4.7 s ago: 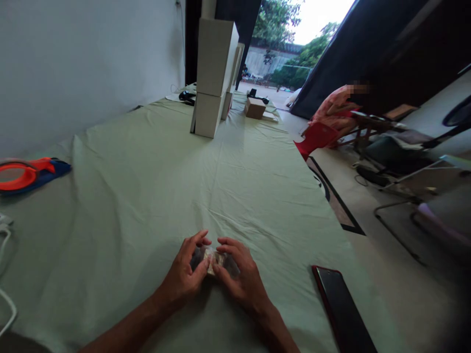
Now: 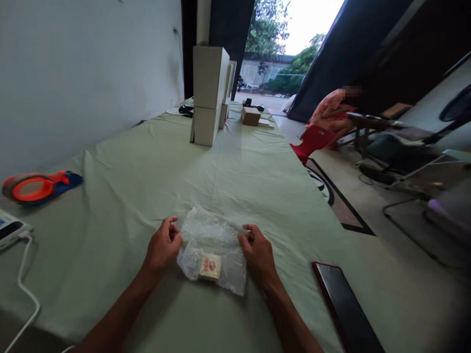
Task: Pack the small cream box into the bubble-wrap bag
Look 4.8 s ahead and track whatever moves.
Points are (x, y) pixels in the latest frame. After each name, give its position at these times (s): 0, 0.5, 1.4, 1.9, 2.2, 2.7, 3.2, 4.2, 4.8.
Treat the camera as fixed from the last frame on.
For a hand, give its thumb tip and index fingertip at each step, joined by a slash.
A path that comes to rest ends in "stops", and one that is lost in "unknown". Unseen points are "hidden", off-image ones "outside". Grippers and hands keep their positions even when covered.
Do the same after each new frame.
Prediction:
small cream box with red logo: (210, 267) (211, 268) (211, 267) (211, 267) (211, 267) (213, 261) (272, 243) stops
clear bubble-wrap bag: (212, 251) (213, 250) (211, 276) (213, 277) (215, 270) (213, 266) (215, 273) (214, 271) (212, 270)
left hand: (180, 234)/(178, 220) (200, 252)/(207, 233) (183, 281)/(201, 247) (196, 289)/(202, 245) (209, 286)/(205, 242) (214, 296)/(205, 243) (216, 307)/(212, 257) (204, 252)/(213, 234) (212, 278)/(214, 246)
right hand: (241, 233)/(242, 228) (223, 256)/(216, 246) (237, 281)/(230, 258) (239, 239)/(244, 222) (244, 234)/(245, 218) (220, 278)/(210, 251) (270, 247)/(276, 230) (218, 252)/(212, 235) (225, 245)/(220, 230)

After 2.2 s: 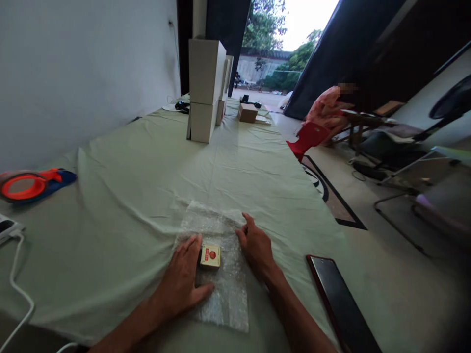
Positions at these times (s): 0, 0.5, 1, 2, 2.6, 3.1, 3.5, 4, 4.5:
small cream box with red logo: (210, 256) (211, 255) (270, 237) (268, 237) (268, 237) (268, 237) (268, 237) (265, 238) (221, 247)
clear bubble-wrap bag: (213, 265) (211, 261) (213, 267) (213, 266) (210, 265) (206, 264) (203, 259) stops
left hand: (207, 280)/(203, 237) (212, 290)/(203, 238) (215, 300)/(210, 251) (202, 247)/(211, 230) (210, 273)/(212, 241) (215, 301)/(216, 255) (224, 312)/(225, 270) (216, 324)/(227, 273) (212, 309)/(220, 274)
right hand: (242, 229)/(243, 213) (218, 272)/(208, 246) (267, 241)/(274, 224) (216, 247)/(211, 230) (223, 240)/(218, 226) (223, 241)/(221, 228) (224, 237)/(220, 226) (266, 243)/(269, 225) (219, 255)/(217, 236)

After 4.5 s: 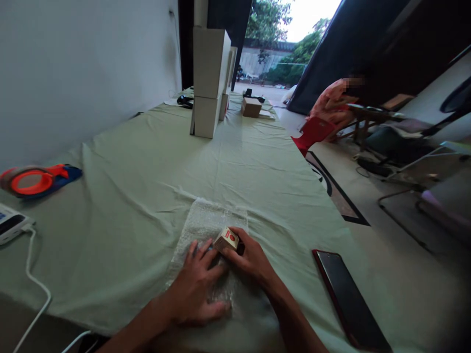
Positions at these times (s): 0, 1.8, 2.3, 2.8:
small cream box with red logo: (227, 241) (216, 250) stops
left hand: (219, 301)/(225, 267) (202, 292)/(203, 242) (197, 290)/(205, 250) (229, 337)/(240, 297)

